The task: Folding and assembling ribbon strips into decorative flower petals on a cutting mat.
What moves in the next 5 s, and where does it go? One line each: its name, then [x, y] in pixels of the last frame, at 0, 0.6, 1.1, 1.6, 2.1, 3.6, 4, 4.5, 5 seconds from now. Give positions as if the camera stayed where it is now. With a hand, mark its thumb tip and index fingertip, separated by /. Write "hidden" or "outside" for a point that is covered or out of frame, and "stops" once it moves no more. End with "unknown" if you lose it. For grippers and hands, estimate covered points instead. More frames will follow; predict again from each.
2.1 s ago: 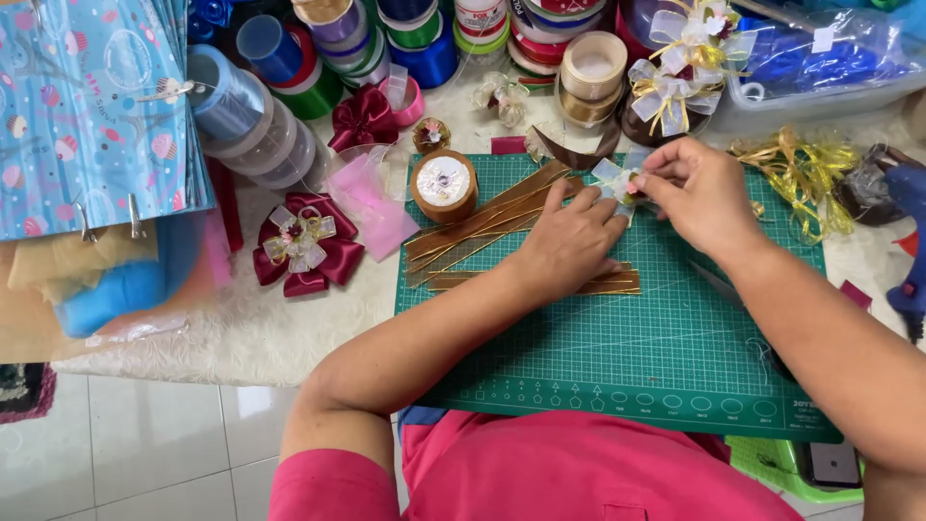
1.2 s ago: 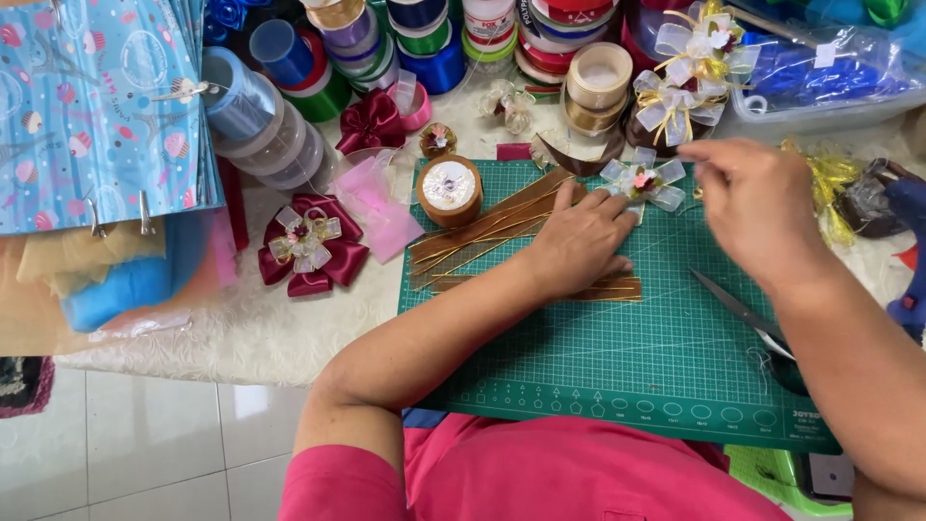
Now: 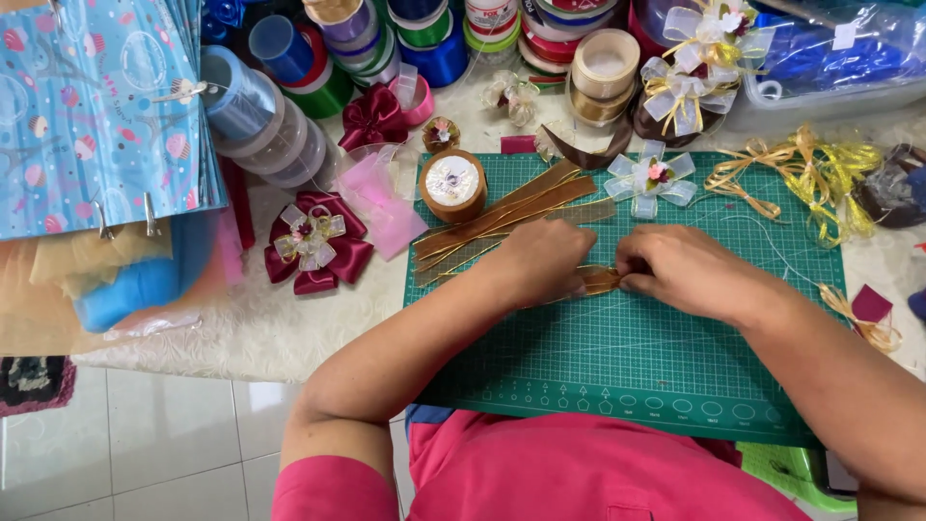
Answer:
brown sheer gold-edged ribbon strip: [590, 281] [593, 257] [622, 217] [619, 271] [579, 250] [599, 232] [605, 198] [588, 203] [589, 203]
left hand: [582, 283]/[578, 258] [570, 277]/[578, 272] [615, 244]/[628, 217] [605, 249]/[649, 272] [580, 182]/[586, 175] [586, 197]/[614, 186] [579, 185]/[570, 135] [591, 215]/[570, 149] [593, 235]/[575, 161]
right hand: [624, 281]/[625, 277] [620, 290]/[623, 230] [661, 211]/[653, 200] [603, 337]/[596, 327] [578, 358]/[563, 356] [605, 230]/[589, 229] [616, 204]/[605, 203] [586, 202]/[581, 193] [592, 200]/[593, 196]

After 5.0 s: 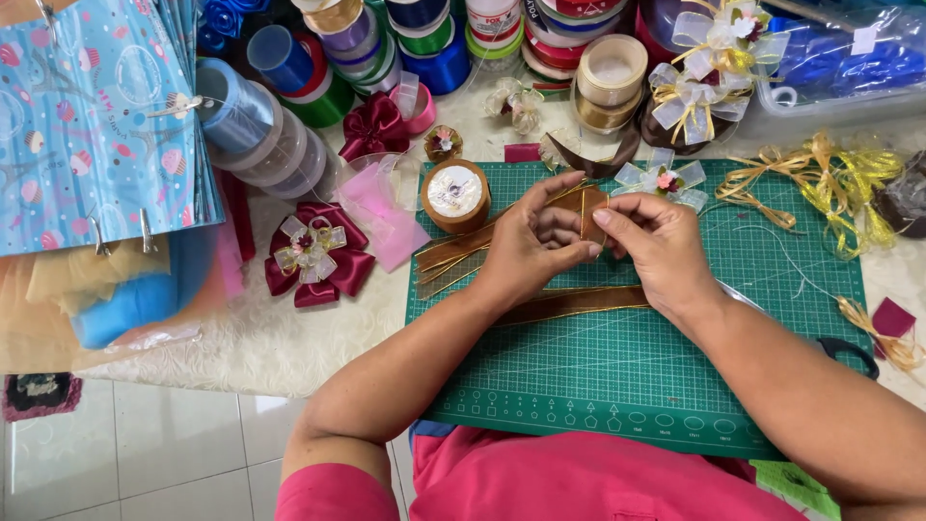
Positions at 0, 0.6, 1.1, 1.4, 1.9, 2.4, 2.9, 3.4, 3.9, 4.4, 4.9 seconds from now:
left hand: [597, 251]/[579, 174] [599, 240]/[578, 169] [601, 231]/[573, 167] [589, 222]/[564, 162] [585, 216]/[561, 162] [579, 216]/[569, 169] [578, 219]/[568, 166] [569, 207]/[566, 167] [584, 218]/[567, 165] [578, 217]/[557, 158] [583, 219]/[559, 162]

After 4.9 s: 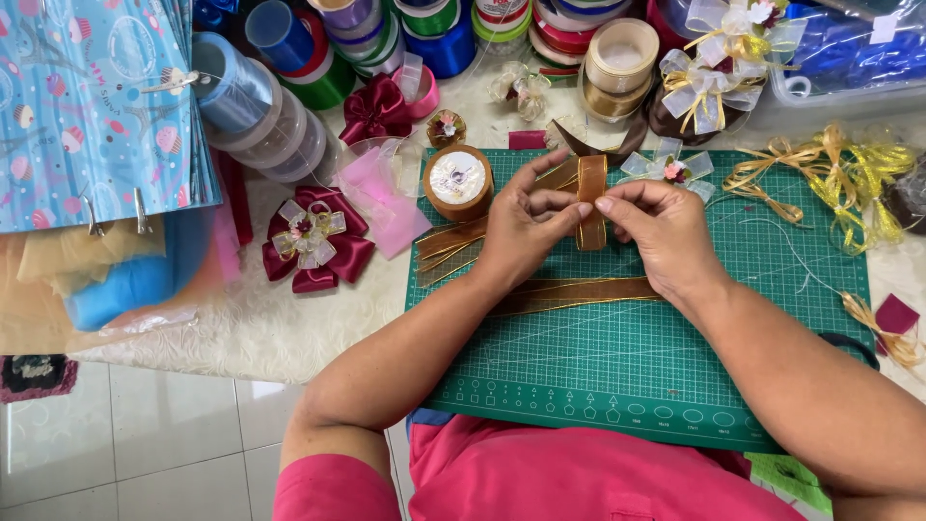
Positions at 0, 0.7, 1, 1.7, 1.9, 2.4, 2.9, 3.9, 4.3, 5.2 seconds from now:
brown sheer gold-edged ribbon strip: [592, 203] [589, 205] [590, 205] [479, 127] [493, 168] [566, 218] [501, 235] [542, 278] [552, 313] [548, 328]
brown sheer gold-edged ribbon strip: [563, 292] [563, 292] [563, 292] [546, 297] [562, 248] [585, 280] [583, 259] [614, 294] [611, 324] [600, 334]
left hand: [589, 208]/[566, 150] [584, 206]/[563, 152] [590, 208]/[567, 150] [478, 129]/[427, 57] [494, 175]/[467, 101] [556, 220]/[539, 165] [492, 229]/[497, 171] [528, 289]/[580, 196] [544, 316]/[615, 259] [535, 335]/[612, 300]
right hand: [599, 201]/[602, 196] [597, 203]/[600, 199] [597, 201]/[600, 199] [547, 299]/[549, 294] [571, 254]/[564, 253] [590, 282]/[582, 268] [662, 273]/[653, 262] [630, 268]/[611, 258] [615, 294]/[617, 296] [596, 309]/[587, 304]

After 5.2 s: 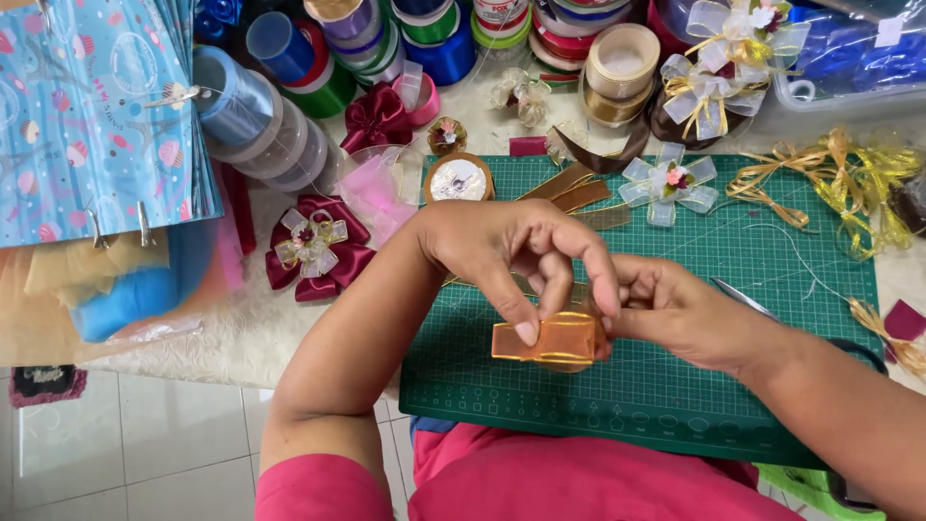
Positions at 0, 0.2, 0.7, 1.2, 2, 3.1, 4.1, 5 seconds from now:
brown sheer gold-edged ribbon strip: [543, 340] [543, 330] [556, 261] [600, 292] [590, 293] [608, 307] [584, 298] [565, 275]
brown sheer gold-edged ribbon strip: [596, 344] [602, 341] [599, 286] [611, 262] [606, 247] [591, 252] [566, 282] [664, 196]
left hand: [530, 347]/[607, 311] [528, 337]/[601, 305] [547, 269]/[582, 217] [595, 327]/[578, 289] [589, 315]/[555, 290] [594, 320]/[576, 318] [572, 310]/[534, 278] [563, 278]/[525, 246]
right hand: [594, 318]/[585, 313] [617, 291]/[598, 305] [622, 272]/[625, 242] [610, 274]/[638, 246] [625, 259]/[614, 210] [609, 282]/[616, 220] [624, 274]/[616, 255] [674, 207]/[684, 210]

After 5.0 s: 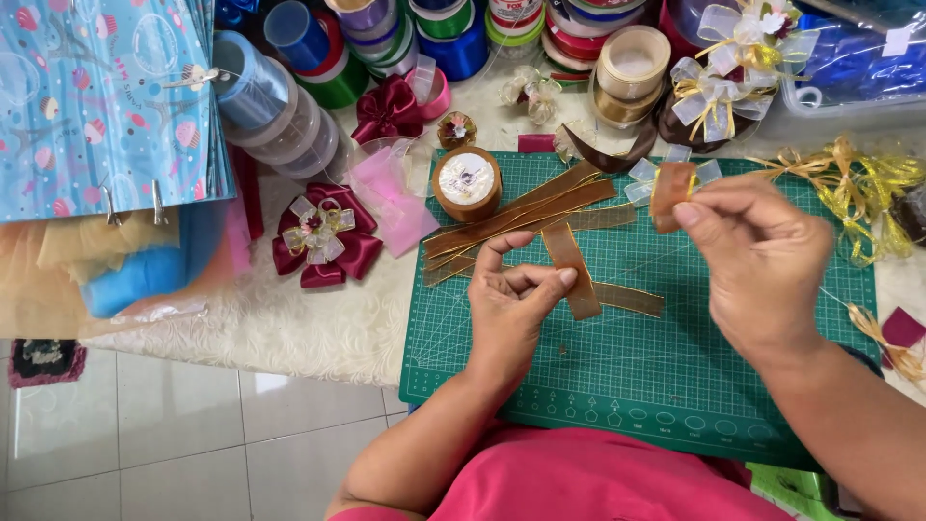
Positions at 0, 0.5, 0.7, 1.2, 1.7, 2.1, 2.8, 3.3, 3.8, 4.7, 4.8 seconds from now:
brown sheer gold-edged ribbon strip: [570, 271] [581, 285] [583, 286] [581, 282] [579, 279] [573, 277] [565, 272] [563, 270] [582, 280] [584, 288] [583, 288]
brown sheer gold-edged ribbon strip: [671, 195] [612, 242] [632, 268] [627, 267] [626, 261] [610, 262] [588, 276] [564, 292] stops
left hand: [568, 273]/[532, 241] [574, 282]/[542, 247] [573, 284]/[549, 250] [573, 284]/[549, 251] [580, 302]/[550, 243] [575, 293]/[544, 239] [561, 275]/[529, 234] [557, 272]/[527, 232] [580, 293]/[542, 245] [585, 299]/[553, 253] [587, 300]/[554, 252]
right hand: [681, 207]/[690, 209] [600, 296]/[591, 288] [602, 301]/[590, 291] [597, 290]/[588, 285] [588, 288]/[596, 291] [583, 293]/[585, 287] [598, 339]/[588, 318] [598, 336]/[600, 320] [603, 287]/[611, 279] [603, 282]/[606, 290] [604, 281]/[606, 290]

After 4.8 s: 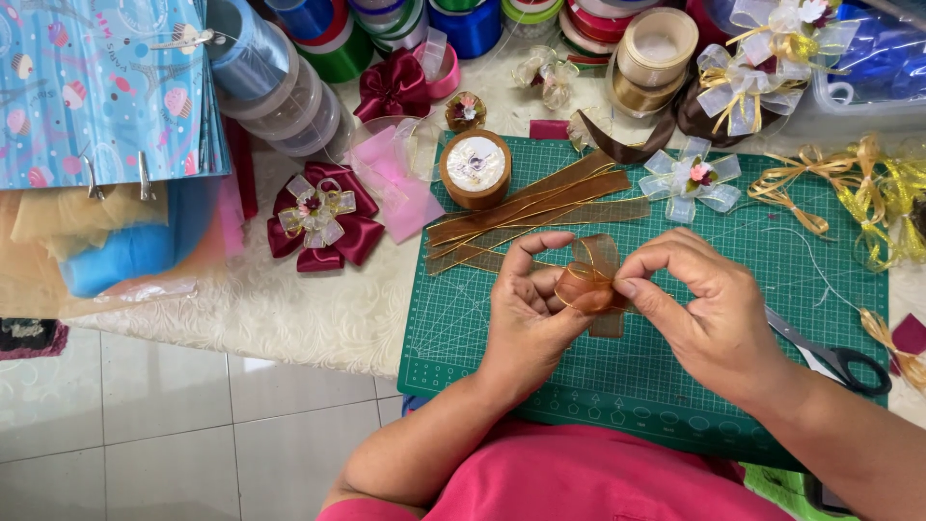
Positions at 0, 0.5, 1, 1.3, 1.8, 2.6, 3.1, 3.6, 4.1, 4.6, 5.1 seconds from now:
brown sheer gold-edged ribbon strip: [584, 291] [585, 293] [585, 278] [589, 272] [588, 268] [626, 264] [629, 265] [610, 271] [611, 271] [619, 267] [619, 267]
left hand: [604, 296]/[570, 245] [603, 305]/[569, 239] [603, 293]/[566, 238] [605, 303]/[564, 239] [598, 285]/[551, 236] [594, 288]/[568, 223] [584, 273]/[554, 236] [607, 286]/[552, 230] [599, 280]/[550, 227] [589, 276]/[557, 229] [589, 277]/[557, 230]
right hand: [623, 277]/[624, 286] [624, 291]/[624, 236] [621, 276]/[643, 228] [622, 270]/[650, 222] [619, 274]/[643, 225] [612, 283]/[627, 224] [622, 272]/[646, 227] stops

